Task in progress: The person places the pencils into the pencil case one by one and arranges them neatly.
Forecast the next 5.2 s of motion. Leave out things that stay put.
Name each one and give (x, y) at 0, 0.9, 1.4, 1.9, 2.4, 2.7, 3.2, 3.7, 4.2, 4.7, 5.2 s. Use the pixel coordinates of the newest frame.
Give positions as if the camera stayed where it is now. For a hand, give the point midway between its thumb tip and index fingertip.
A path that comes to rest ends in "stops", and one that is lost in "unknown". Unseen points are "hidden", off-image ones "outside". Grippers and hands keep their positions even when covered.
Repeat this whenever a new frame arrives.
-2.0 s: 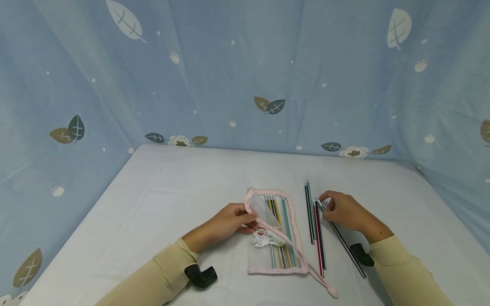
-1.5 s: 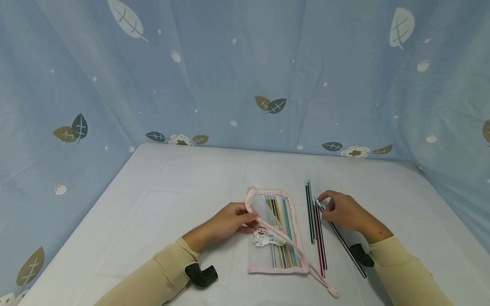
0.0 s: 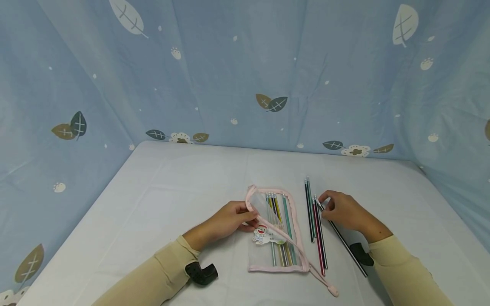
black striped pencil: (342, 239) (339, 232) (337, 225) (331, 216) (328, 214) (329, 214) (328, 213) (326, 215) (325, 216) (324, 214) (323, 211)
right hand: (320, 211) (321, 200) (323, 192) (326, 182) (326, 181) (327, 180) (326, 183) (320, 184) (318, 185) (319, 183) (321, 180)

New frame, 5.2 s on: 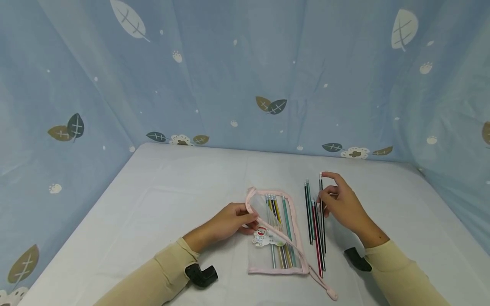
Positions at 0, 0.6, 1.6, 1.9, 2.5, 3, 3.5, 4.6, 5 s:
black striped pencil: (322, 213) (323, 210) (308, 212) (304, 219) (301, 224) (300, 225) (298, 228) (290, 232) (288, 233)
right hand: (320, 183) (324, 178) (313, 183) (308, 187) (303, 193) (301, 195) (296, 199) (284, 206) (281, 208)

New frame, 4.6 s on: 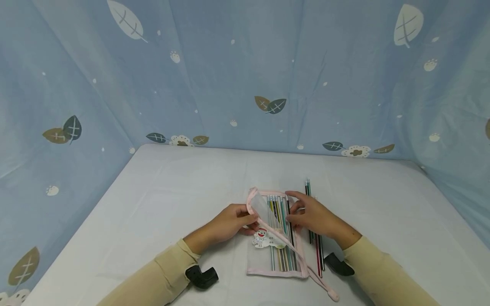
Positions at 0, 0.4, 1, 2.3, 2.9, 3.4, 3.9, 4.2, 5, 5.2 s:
right hand: (285, 205) (281, 208) (279, 210) (313, 202) (316, 211) (317, 211) (316, 210) stops

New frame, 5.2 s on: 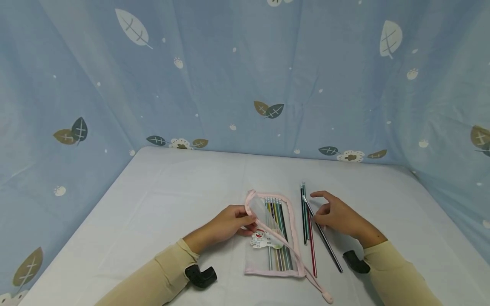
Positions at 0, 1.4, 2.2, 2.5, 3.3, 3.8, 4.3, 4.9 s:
dark blue striped pencil: (322, 235) (312, 217) (301, 222) (298, 223) (292, 228) (290, 234) stops
right hand: (310, 208) (310, 199) (300, 205) (298, 208) (291, 208) (285, 214) (282, 219) (280, 224)

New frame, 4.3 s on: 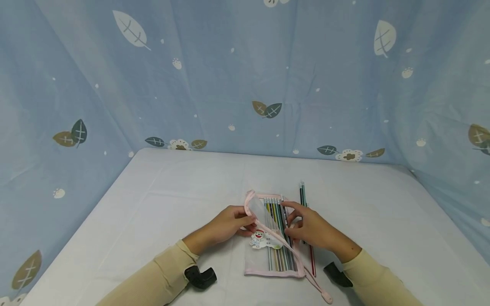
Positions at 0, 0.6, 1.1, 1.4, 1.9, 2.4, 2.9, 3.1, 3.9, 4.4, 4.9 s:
red striped pencil: (312, 243) (312, 243) (312, 243) (312, 243) (312, 243) (312, 243) (312, 243) (311, 239) (313, 240) (323, 240) (327, 238)
right hand: (281, 218) (280, 223) (280, 223) (280, 225) (282, 220) (297, 209) (305, 207) (306, 206) (306, 209) (310, 210) (312, 208)

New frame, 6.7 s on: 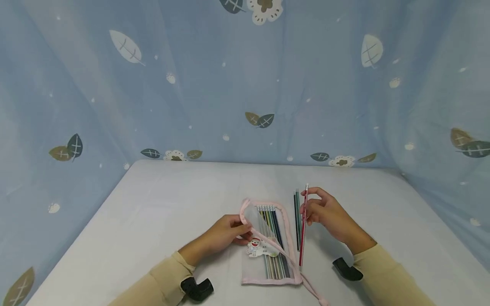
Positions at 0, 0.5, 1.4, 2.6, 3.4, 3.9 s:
red striped pencil: (303, 227) (301, 221) (294, 222) (285, 233) (280, 239) (279, 240)
right hand: (304, 202) (303, 197) (297, 201) (283, 211) (273, 218) (269, 224)

